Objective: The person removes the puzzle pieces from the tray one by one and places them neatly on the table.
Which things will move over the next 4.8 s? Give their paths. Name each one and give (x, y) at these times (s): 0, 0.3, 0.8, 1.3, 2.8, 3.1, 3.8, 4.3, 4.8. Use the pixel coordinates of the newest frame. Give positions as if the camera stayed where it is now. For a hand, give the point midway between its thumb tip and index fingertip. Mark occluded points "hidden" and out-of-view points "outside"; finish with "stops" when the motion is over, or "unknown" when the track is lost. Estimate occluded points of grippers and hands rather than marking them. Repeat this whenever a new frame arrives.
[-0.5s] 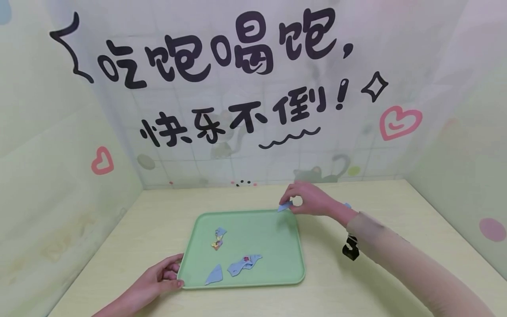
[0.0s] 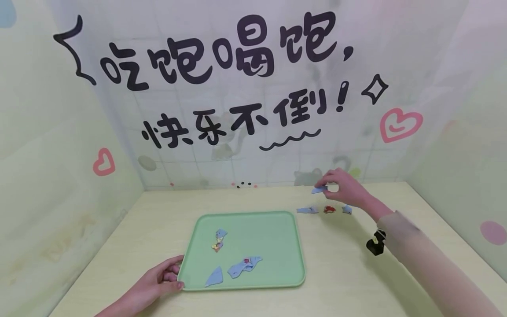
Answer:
narrow light blue puzzle piece: (319, 190) (339, 188) (356, 191) (361, 194) (366, 210) stops
right hand: (310, 190) (330, 188) (348, 192) (353, 195) (357, 208) stops

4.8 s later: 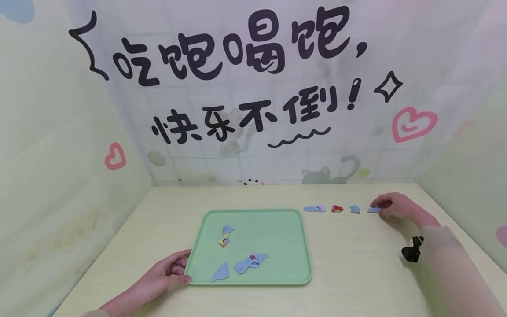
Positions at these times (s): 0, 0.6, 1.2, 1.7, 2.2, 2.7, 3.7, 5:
long blue puzzle piece with red spot: (246, 264) (246, 264) (246, 264) (246, 264) (246, 264) (246, 264) (245, 264) (253, 247)
right hand: (363, 208) (329, 190) (287, 190) (256, 211) (242, 231) (238, 247) (243, 260) (251, 245)

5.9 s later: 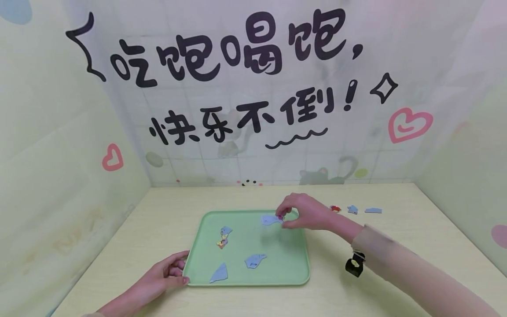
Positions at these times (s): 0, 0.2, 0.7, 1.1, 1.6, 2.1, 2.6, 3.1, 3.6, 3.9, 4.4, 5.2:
long blue puzzle piece with red spot: (273, 219) (278, 214) (296, 204) (308, 206) (312, 212) (316, 220) (317, 227) (318, 235) (317, 237) stops
right hand: (271, 221) (277, 216) (295, 208) (305, 211) (310, 217) (313, 223) (314, 230) (314, 237) stops

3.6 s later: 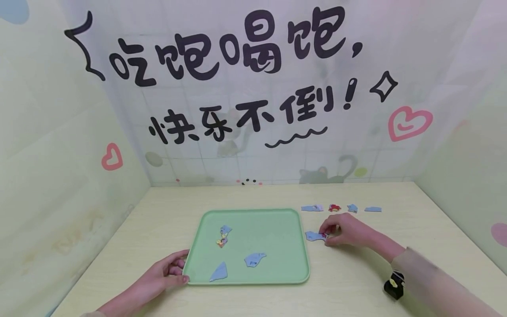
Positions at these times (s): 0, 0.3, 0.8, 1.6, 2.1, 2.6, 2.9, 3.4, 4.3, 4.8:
right hand: (313, 238) (313, 239) (314, 239) (314, 240) (314, 239) (314, 239) (308, 229) (285, 216) (246, 226) (240, 243)

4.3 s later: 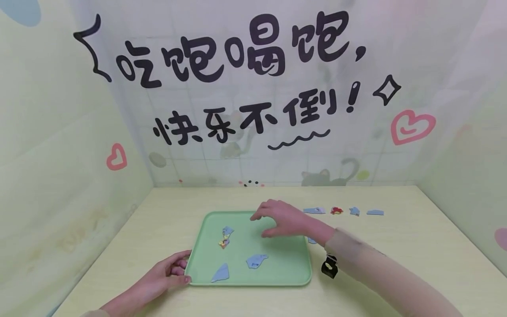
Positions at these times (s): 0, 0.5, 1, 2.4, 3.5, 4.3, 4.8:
wide blue puzzle piece with dark marks: (257, 261) (257, 261) (257, 261) (261, 251) (293, 222) (318, 209) (331, 214)
right hand: (248, 227) (242, 244) (242, 257) (250, 251) (280, 222) (305, 209) (318, 214)

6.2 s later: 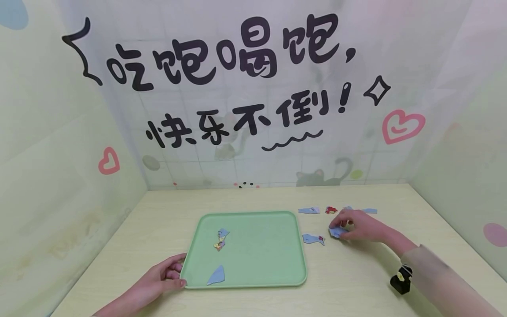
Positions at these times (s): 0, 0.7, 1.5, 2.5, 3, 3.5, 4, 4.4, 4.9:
right hand: (325, 231) (327, 236) (327, 236) (324, 234) (290, 219) (253, 218) (224, 220) (214, 225) (212, 234)

